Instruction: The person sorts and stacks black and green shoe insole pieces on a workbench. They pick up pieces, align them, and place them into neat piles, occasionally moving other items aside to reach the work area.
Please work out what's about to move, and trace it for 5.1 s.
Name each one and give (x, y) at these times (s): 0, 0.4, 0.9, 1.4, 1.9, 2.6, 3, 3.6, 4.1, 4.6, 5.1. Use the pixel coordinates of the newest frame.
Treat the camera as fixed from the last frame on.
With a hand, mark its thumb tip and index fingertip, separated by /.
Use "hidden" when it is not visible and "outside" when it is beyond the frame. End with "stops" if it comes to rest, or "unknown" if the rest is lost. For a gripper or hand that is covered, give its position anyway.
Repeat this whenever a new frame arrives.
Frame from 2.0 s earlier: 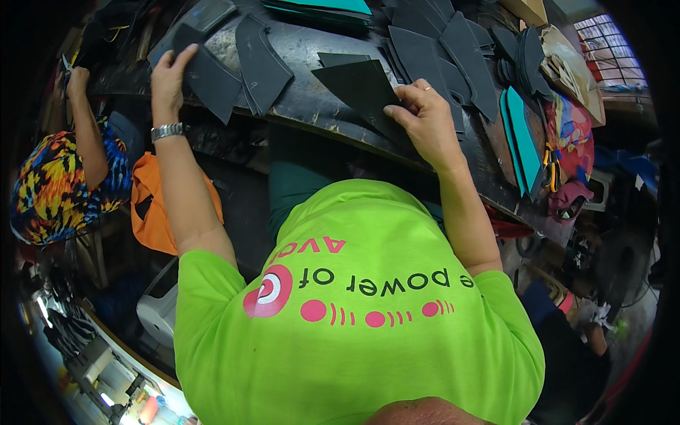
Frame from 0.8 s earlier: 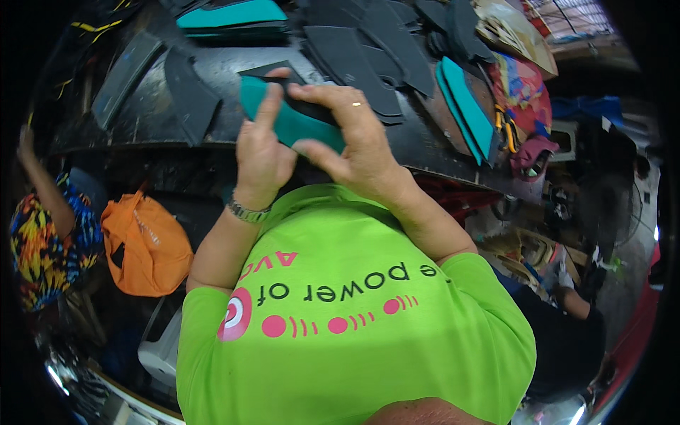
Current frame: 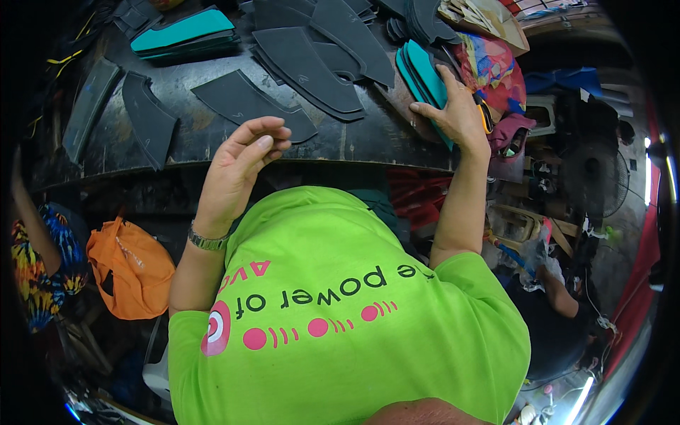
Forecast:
black and green insole piece: (250, 103) (250, 103) (250, 103) (250, 103) (251, 98) (248, 175) (239, 170) (204, 165) (396, 73) (412, 92) (412, 92)
black and green insole piece: (149, 119) (149, 119) (161, 116) (158, 116) (157, 116) (159, 123) (188, 153) (218, 127) hidden hidden hidden
black and green insole piece: hidden hidden hidden hidden hidden hidden (144, 121) (144, 121) (144, 121) (148, 107) (142, 108)
left hand: (263, 139)/(280, 122) (189, 154)/(196, 130) (155, 93)/(117, 82) (156, 92)/(127, 80) (152, 89)/(132, 75) (132, 100)/(139, 86) (234, 181)/(196, 127) (198, 124)/(171, 86) (219, 114)/(222, 83) (163, 116)/(130, 100) (140, 114)/(116, 103)
right hand: (419, 106)/(441, 67) (422, 94)/(439, 59) (314, 87)/(321, 50) (296, 95)/(298, 60) (270, 126)/(271, 83) (248, 159)/(240, 134) (246, 126)/(260, 123) (246, 153)/(236, 124) (419, 70)/(409, 50) (379, 78)/(383, 57) (333, 96)/(341, 55)

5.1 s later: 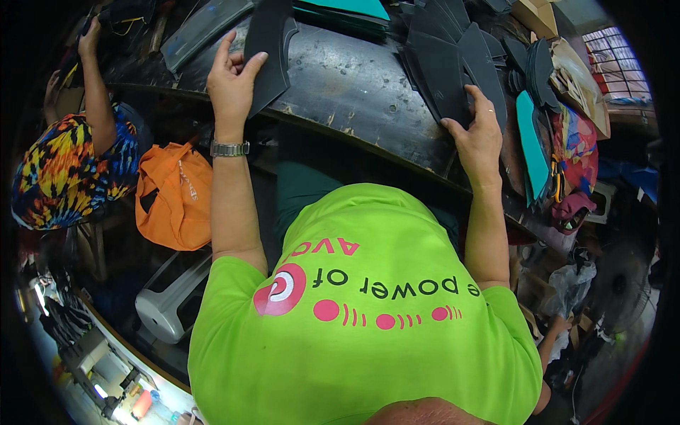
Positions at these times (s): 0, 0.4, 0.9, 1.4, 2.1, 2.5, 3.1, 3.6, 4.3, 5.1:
black and green insole piece: (268, 51) (216, 70) (279, 68) (300, 79) (307, 80) (303, 78) (305, 79) (360, 102) (372, 80) (544, 120)
black and green insole piece: (441, 80) (422, 85) (372, 107) (378, 110) stops
black and green insole piece: hidden hidden (430, 82) (437, 93) (450, 102) (455, 148) (408, 113) (450, 122) (416, 114) (535, 135)
left hand: (265, 55)/(241, 34) (202, 72)/(204, 62) (258, 76)/(262, 53) (287, 98)/(278, 59) (300, 101)/(280, 58) (296, 97)/(274, 54) (309, 85)/(302, 58) (330, 94)/(352, 89) (383, 119)/(394, 98) (284, 67)/(251, 38)
right hand: (450, 119)/(469, 86) (445, 115)/(449, 94) (411, 123)/(408, 100) (451, 133)/(465, 105) (452, 125)/(456, 108) (458, 118)/(442, 103) (418, 115)/(423, 72) (452, 95)/(432, 78) (402, 101)/(417, 66) (538, 124)/(551, 109)

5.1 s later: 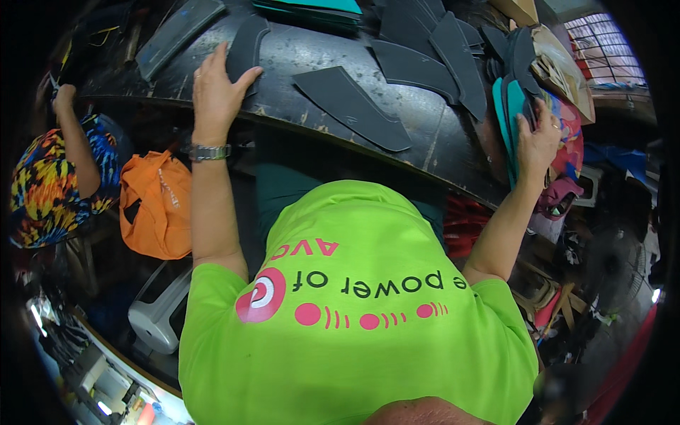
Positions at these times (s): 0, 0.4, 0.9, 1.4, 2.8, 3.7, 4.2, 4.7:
black and green insole piece: (246, 53) (236, 71) (285, 96) (452, 94) hidden hidden hidden hidden
black and green insole piece: (351, 106) (340, 96) (379, 102) (437, 128) (496, 137) hidden hidden hidden
stack of black and green insole pieces: (508, 133) (508, 133) (508, 133) (508, 133) (505, 140) (405, 90) (359, 98) (363, 110)
left hand: (257, 68)/(223, 41) (247, 63)/(224, 45) (270, 75)/(284, 70) (447, 105)/(457, 100) (510, 145)/(507, 128) (343, 102)/(321, 47) (322, 100)/(320, 65) (328, 88)/(328, 64)
right hand: (520, 111)/(533, 95) (358, 120)/(363, 72) (421, 98)/(422, 80) (457, 145)/(470, 116) (506, 138)/(524, 124) (430, 130)/(438, 77) (400, 139)/(413, 64) (379, 141)/(416, 77)

